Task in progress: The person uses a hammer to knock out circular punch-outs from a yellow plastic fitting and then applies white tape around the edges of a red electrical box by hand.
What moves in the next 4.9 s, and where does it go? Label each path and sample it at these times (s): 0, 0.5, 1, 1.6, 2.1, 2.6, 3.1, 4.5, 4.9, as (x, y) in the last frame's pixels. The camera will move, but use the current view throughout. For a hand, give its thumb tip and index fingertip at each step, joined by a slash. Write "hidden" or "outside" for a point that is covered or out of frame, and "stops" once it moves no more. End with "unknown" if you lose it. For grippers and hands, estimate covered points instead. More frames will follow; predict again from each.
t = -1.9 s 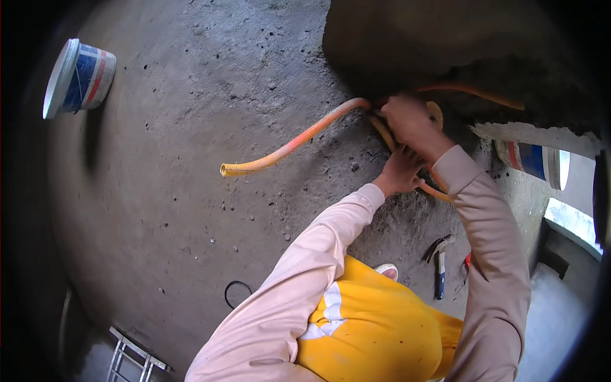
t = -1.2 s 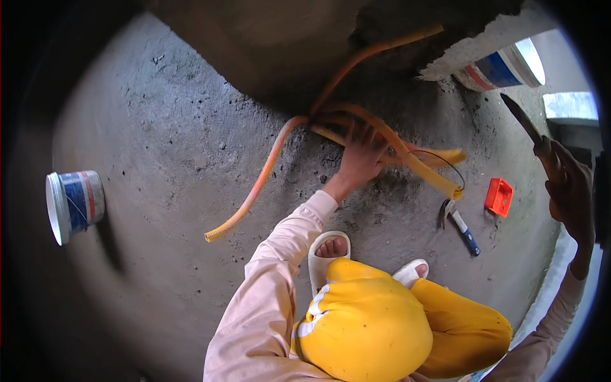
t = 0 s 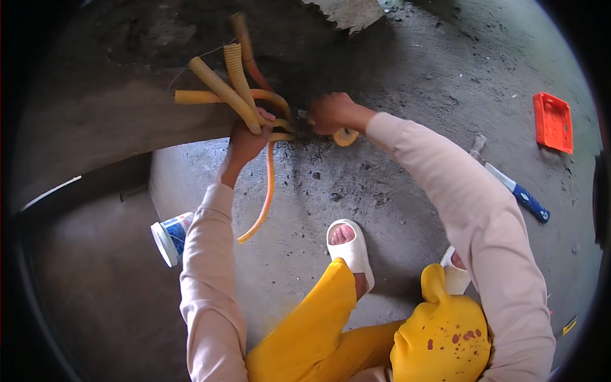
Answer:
chisel with yellow handle: (323, 124) (322, 132) (328, 174) (556, 214) (554, 229) stops
claw hammer with blue and white handle: (508, 183) (508, 183) (508, 183) (508, 183) (504, 180) (541, 235) (549, 236) stops
bunch of orange corrugated conduits: (243, 100) (246, 101) (260, 101) (296, 135) stops
left hand: (267, 128)/(266, 120) (273, 125)/(272, 117) (287, 131)/(285, 118) (258, 210)/(253, 169) (285, 223)/(285, 196) (293, 223)/(293, 218) (276, 306)/(300, 268) outside unknown
right hand: (320, 127)/(320, 121) (322, 140)/(322, 132) (342, 175)/(338, 168) (555, 236)/(561, 217) (513, 195)/(514, 182) (550, 250)/(556, 242) (539, 310)/(528, 294) outside outside

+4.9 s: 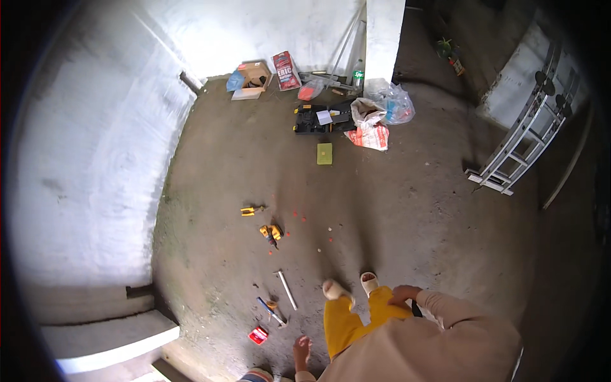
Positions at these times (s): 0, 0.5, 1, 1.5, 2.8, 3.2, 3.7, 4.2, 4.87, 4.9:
left hand: (308, 339)/(306, 336) (276, 262)/(276, 265) (241, 80)/(241, 79) (265, 51)/(265, 49) (278, 75)/(276, 76) (286, 68)/(288, 67) (282, 71)/(283, 71) (276, 56)/(278, 57) (265, 97)/(268, 97) (265, 99)/(269, 100)
right hand: (386, 303)/(393, 297) (367, 197)/(370, 201) (319, 150)/(324, 153) (273, 92)/(276, 96) (287, 72)/(289, 73) (292, 70)/(295, 70) (287, 64)/(288, 65) (283, 76)/(285, 78) (253, 103)/(263, 106) (253, 103)/(262, 107)

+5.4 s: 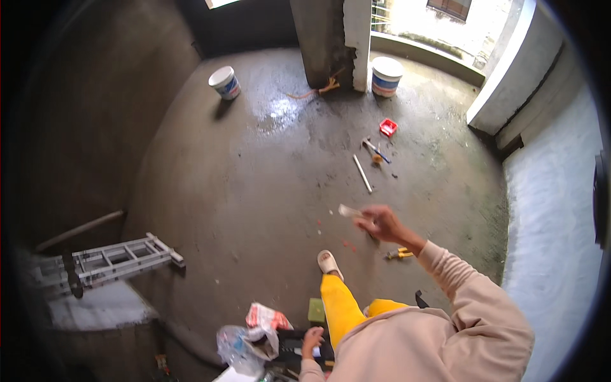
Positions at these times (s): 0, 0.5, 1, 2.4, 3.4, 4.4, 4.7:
red electrical box: (388, 127) (388, 127) (388, 127) (384, 125) (345, 125) stops
roll of white tape: (351, 212) (390, 212) (365, 164) (384, 127) (342, 118) (339, 113) (337, 115)
left hand: (321, 327)/(320, 328) (304, 250)/(300, 253) (299, 157)/(290, 157) (314, 88)/(315, 89) (339, 115)/(342, 116) stops
right hand: (358, 227)/(364, 222) (384, 215)/(383, 214) (346, 167)/(355, 172) (379, 130)/(382, 126) (345, 120)/(346, 118) (341, 113)/(342, 109) (342, 116)/(343, 114)

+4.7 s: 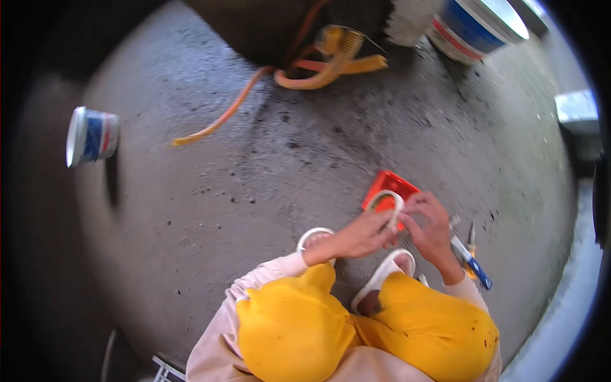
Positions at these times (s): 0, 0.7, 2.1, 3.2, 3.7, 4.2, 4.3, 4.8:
roll of white tape: (385, 210) (390, 211) (370, 176) (363, 188) (366, 186) (361, 186) (361, 184) (356, 182)
left hand: (400, 230)/(403, 225) (402, 226)/(395, 229) (382, 201)/(382, 195) (375, 208)/(377, 195) (372, 211)/(377, 182) (370, 211)/(373, 180) (369, 211)/(373, 178) (353, 193)/(353, 195)
right hand: (406, 218)/(409, 211) (407, 219)/(411, 210) (411, 216)/(426, 204) (388, 211)/(386, 206) (391, 208)/(392, 198) (389, 208)/(385, 201) (389, 208)/(384, 201) (387, 213)/(386, 207)

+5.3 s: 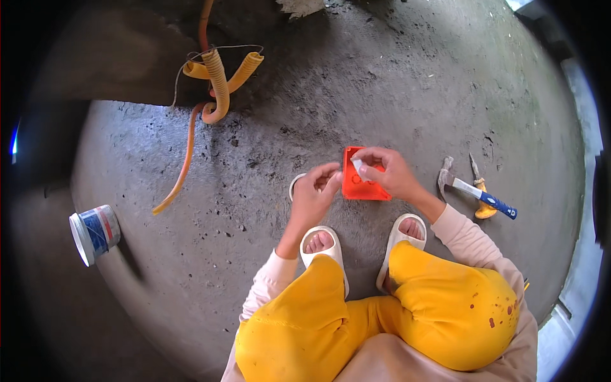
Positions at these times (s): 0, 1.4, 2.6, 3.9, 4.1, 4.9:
roll of white tape: (299, 187) (299, 187) (299, 187) (322, 202) (324, 208) (311, 195)
small piece of white tape: (360, 169) (348, 153) (343, 155) (338, 156) stops
left hand: (339, 179)/(332, 167) (342, 143)/(341, 145) (345, 154)/(343, 148) (340, 224)/(331, 219) (338, 223)/(331, 221) (333, 212)/(328, 213)
right hand: (361, 167)/(357, 156) (351, 155)/(356, 157) (352, 163)/(359, 162) (345, 207)/(341, 191) (346, 204)/(348, 198) (345, 204)/(338, 191)

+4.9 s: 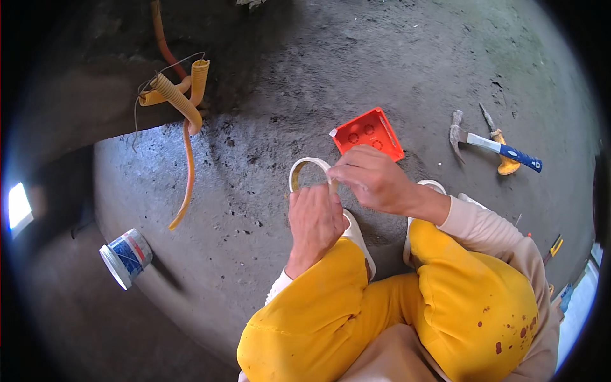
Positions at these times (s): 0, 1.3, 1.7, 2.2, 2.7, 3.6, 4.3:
red electrical box: (368, 138) (368, 138) (368, 138) (368, 138) (368, 138) (361, 139) (355, 149)
roll of white tape: (312, 180) (299, 187) stops
small piece of white tape: (333, 133) (333, 133) (333, 133) (333, 133) (333, 133) (331, 131) (335, 161)
small piece of white tape: hidden (366, 154) (371, 139) (382, 116) (378, 114) (382, 108) (387, 122)
left hand: (334, 195)/(329, 197) (360, 153)/(358, 153) (365, 143)/(370, 139) (374, 128)/(376, 123) (375, 119)/(379, 117) (374, 128)/(378, 118) (345, 176)/(333, 152)
right hand: (343, 185)/(331, 174) (373, 153)/(363, 143) (379, 141)/(381, 132) (390, 111)/(392, 109) (383, 111)/(385, 111) (379, 113)/(379, 105) (389, 126)/(393, 115)

